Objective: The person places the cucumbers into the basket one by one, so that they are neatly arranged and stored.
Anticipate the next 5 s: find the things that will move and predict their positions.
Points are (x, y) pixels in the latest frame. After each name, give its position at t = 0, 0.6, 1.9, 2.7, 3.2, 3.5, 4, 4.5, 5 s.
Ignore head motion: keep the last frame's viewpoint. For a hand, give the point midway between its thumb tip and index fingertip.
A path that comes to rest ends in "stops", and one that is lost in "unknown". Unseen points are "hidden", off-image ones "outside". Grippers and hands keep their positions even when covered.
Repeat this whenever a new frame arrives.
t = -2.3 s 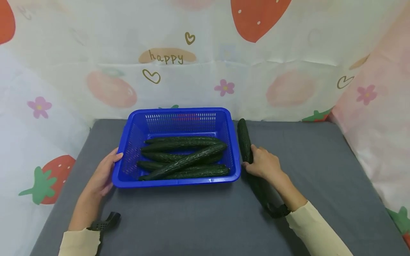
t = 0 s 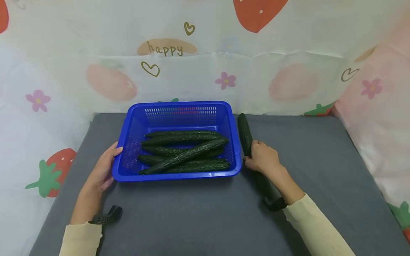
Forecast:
long dark green cucumber: (250, 162) (251, 162) (255, 161) (260, 148) (256, 137) (252, 130) (240, 125) (229, 122) (215, 121)
right hand: (245, 148) (245, 147) (248, 150) (251, 141) (248, 134) (246, 129) (235, 125) (224, 122) (209, 119)

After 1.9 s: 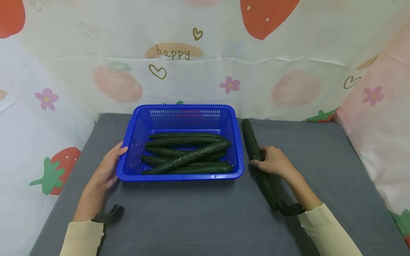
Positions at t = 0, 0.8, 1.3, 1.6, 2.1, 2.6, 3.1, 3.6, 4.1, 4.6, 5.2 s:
long dark green cucumber: (258, 165) (262, 152) (259, 141) (255, 134) (244, 128) (233, 125) (219, 124) (204, 125) (191, 145) stops
right hand: (250, 154) (253, 144) (251, 137) (249, 132) (238, 128) (228, 125) (213, 122) (198, 124) (189, 124) (201, 122) (215, 122)

